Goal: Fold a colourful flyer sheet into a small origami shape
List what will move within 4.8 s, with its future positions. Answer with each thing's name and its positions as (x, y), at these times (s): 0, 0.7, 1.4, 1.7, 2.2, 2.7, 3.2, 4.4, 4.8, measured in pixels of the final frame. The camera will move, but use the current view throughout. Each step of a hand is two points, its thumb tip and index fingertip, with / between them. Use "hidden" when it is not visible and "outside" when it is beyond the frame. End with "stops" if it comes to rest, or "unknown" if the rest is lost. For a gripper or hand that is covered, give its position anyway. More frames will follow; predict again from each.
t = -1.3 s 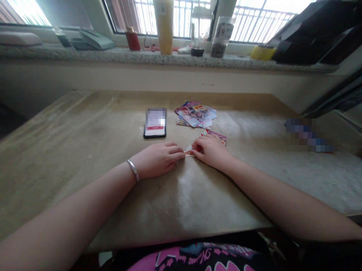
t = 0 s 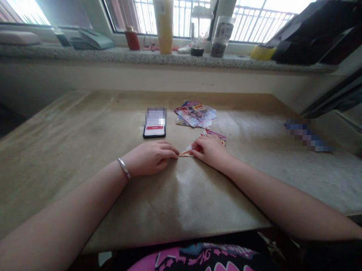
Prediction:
colourful flyer sheet: (190, 151) (188, 151) (192, 141) (193, 141) (193, 140) (192, 141) (194, 142) (188, 140) (189, 141)
left hand: (166, 159)/(178, 160) (176, 162)/(186, 158) (177, 163)/(184, 159) (177, 162)/(184, 159) (178, 163)/(187, 158) (175, 161)/(185, 158) (175, 158)/(185, 159) (175, 159)/(182, 156) (174, 158)/(182, 156)
right hand: (190, 152)/(195, 152) (192, 155)/(189, 155) (191, 156)/(186, 157) (194, 155)/(189, 156) (196, 154)/(191, 156) (195, 154)/(191, 156) (201, 153)/(197, 156) (196, 154)/(188, 156) (199, 154)/(192, 156)

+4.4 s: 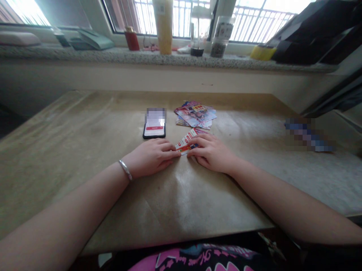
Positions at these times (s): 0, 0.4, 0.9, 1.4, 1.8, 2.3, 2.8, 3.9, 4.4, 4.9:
left hand: (174, 160)/(182, 156) (174, 159)/(182, 156) (174, 159)/(182, 156) (174, 160)/(182, 157) (173, 160)/(182, 157) (172, 159)/(182, 157) (172, 159)/(182, 157) (176, 160)/(186, 153) stops
right hand: (195, 155)/(187, 156) (199, 154)/(191, 156) (201, 154)/(194, 156) (201, 152)/(195, 153) (206, 151)/(199, 153) (211, 150)/(204, 153) (215, 150)/(208, 153) (202, 144)/(204, 144) (200, 142)/(203, 146) (200, 142)/(202, 141)

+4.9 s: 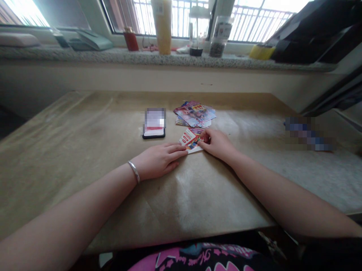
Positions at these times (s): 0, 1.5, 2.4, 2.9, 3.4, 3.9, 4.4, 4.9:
colourful flyer sheet: (192, 141) (188, 142) (185, 144) (187, 142) (186, 146) stops
left hand: (178, 162)/(188, 153) (170, 161)/(180, 157) (171, 159)/(173, 161) (175, 157)/(180, 155) (177, 164)/(186, 157) (178, 165)/(184, 157) (179, 166)/(187, 154) (177, 167)/(185, 154)
right hand: (199, 142)/(201, 141) (194, 151)/(192, 152) (195, 152)/(189, 153) (195, 151)/(188, 151) (197, 151)/(191, 153) (196, 151)/(189, 152) (196, 151)/(189, 152) (192, 161)/(184, 163)

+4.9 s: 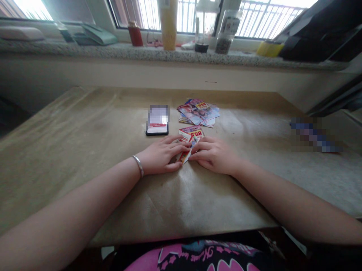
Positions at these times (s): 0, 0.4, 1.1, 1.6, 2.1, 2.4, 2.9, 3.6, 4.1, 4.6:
left hand: (181, 164)/(189, 151) (181, 164)/(186, 153) (181, 164)/(189, 151) (182, 163)/(194, 156) (181, 163)/(193, 157) (181, 163)/(193, 157) (181, 163)/(193, 157) (183, 169)/(190, 156) (181, 152)/(187, 152) (184, 149)/(182, 151)
right hand: (196, 159)/(188, 160) (196, 164)/(185, 163) (200, 157)/(191, 159) (204, 153)/(196, 155) (208, 151)/(199, 152) (211, 148)/(203, 151) (215, 143)/(207, 147) (209, 145)/(207, 143) (198, 147)/(198, 148) (193, 151)/(192, 153)

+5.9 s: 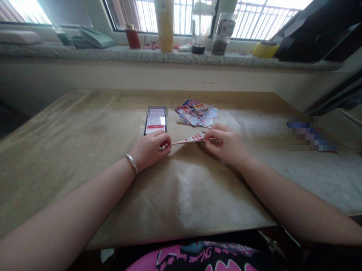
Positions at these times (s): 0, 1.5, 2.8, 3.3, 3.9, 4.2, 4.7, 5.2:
colourful flyer sheet: (191, 139) (189, 140) (188, 151) stops
left hand: (168, 145)/(167, 147) (177, 148)/(173, 151) (176, 160)/(186, 154) (179, 162)/(188, 155) (179, 158)/(186, 149) (179, 160)/(186, 148) (180, 160)/(186, 145) (179, 158)/(186, 135)
right hand: (207, 140)/(205, 142) (205, 145)/(203, 146) (206, 145)/(202, 148) (210, 138)/(200, 138) (199, 146)/(192, 141) (199, 146)/(192, 142) (205, 137)/(200, 145) (204, 158)/(196, 143)

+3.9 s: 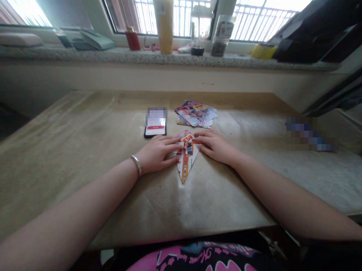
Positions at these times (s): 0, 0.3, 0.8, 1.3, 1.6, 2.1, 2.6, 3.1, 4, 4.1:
colourful flyer sheet: (187, 154) (186, 154) (189, 153) (189, 154) (188, 152) (186, 149) (184, 146) (184, 140) stops
left hand: (179, 159)/(185, 150) (179, 160)/(186, 149) (180, 160)/(186, 146) (179, 158)/(186, 136) (175, 154)/(179, 146) (171, 149)/(172, 151) (168, 151)/(172, 152) (165, 145)/(163, 148) (163, 145)/(165, 144) (166, 147)/(166, 144)
right hand: (199, 146)/(191, 142) (199, 146)/(192, 143) (204, 138)/(200, 146) (204, 159)/(195, 144) (204, 155)/(195, 139) (203, 152)/(193, 151) (205, 152)/(198, 154) (206, 146)/(204, 149) (207, 146)/(201, 141) (206, 145)/(201, 141)

